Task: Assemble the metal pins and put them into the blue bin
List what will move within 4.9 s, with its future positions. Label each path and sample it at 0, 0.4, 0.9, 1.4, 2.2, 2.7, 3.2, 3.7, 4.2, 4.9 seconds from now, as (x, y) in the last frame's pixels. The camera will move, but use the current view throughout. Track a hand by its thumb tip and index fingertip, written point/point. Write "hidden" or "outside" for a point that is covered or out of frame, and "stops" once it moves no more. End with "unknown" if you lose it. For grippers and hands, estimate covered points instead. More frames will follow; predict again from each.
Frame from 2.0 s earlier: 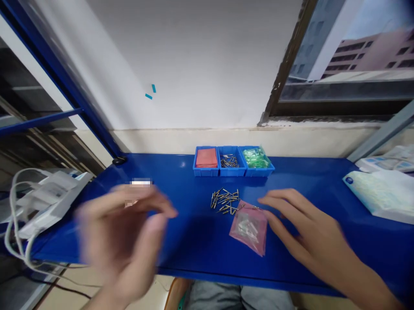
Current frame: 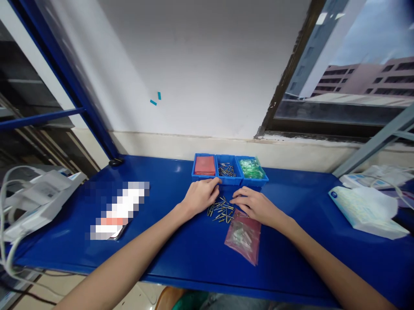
small metal pin: hidden hidden hidden hidden hidden hidden hidden (236, 193) (228, 194) (228, 190)
left hand: (217, 187)/(220, 184) (214, 184)/(218, 181) (216, 184)/(220, 181) (218, 183)/(219, 179) (220, 186)/(224, 184) (218, 190)/(222, 187) (219, 192)/(223, 187) (218, 189)/(222, 186) (224, 195)/(226, 175) (224, 193)/(223, 193)
right hand: (237, 203)/(228, 204) (236, 203)/(227, 205) (238, 202)/(230, 203) (241, 206)/(231, 205) (243, 196)/(238, 197) (240, 198)/(233, 199) (241, 194)/(235, 194) (238, 191)/(236, 191) (231, 192)/(232, 193) (233, 193)/(231, 194)

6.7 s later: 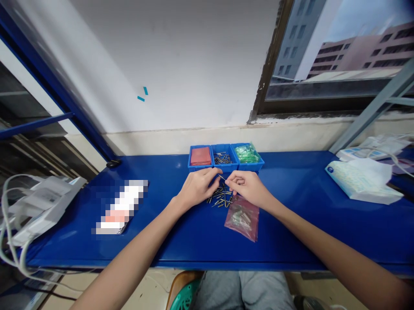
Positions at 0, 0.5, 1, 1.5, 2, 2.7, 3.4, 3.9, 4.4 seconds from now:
left hand: (219, 178)/(222, 174) (222, 181)/(222, 180) (227, 178)/(228, 176) (223, 176)/(223, 170) (224, 182)/(227, 180) (228, 183)/(231, 182) (223, 181)/(224, 180) (224, 181)/(225, 181) (226, 180)/(224, 181)
right hand: (226, 182)/(228, 186) (224, 180)/(227, 187) (226, 179)/(223, 179) (226, 181)/(226, 186) (226, 180)/(228, 187) (225, 183)/(223, 185) (225, 182)/(226, 189) (229, 179)/(226, 180) (231, 176)/(230, 180)

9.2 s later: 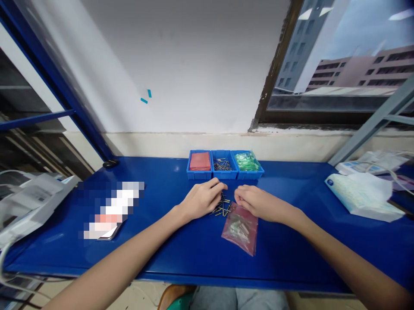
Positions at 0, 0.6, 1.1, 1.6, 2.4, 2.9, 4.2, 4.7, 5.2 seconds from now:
left hand: (220, 194)/(226, 191) (222, 191)/(228, 188) (232, 192)/(231, 192) (226, 184)/(227, 182) (227, 190)/(231, 187) (227, 190)/(227, 190) (228, 187)/(231, 178) (228, 188)/(234, 185) (231, 188)/(235, 189)
right hand: (240, 199)/(240, 207) (236, 189)/(229, 191) (235, 182)/(233, 182) (232, 185)/(233, 189) (232, 186)/(229, 187) (232, 186)/(231, 190) (232, 184)/(232, 187) (233, 185)/(233, 190) (234, 189)/(230, 189)

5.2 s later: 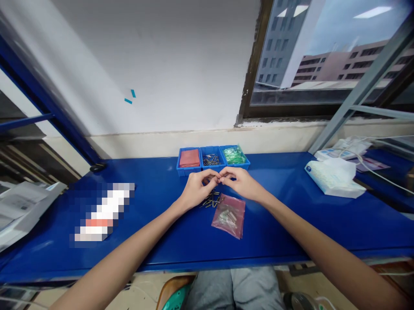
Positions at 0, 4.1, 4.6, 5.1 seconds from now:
left hand: (218, 180)/(222, 180) (176, 225)/(186, 211) (203, 177)/(206, 175) (200, 177)/(204, 175)

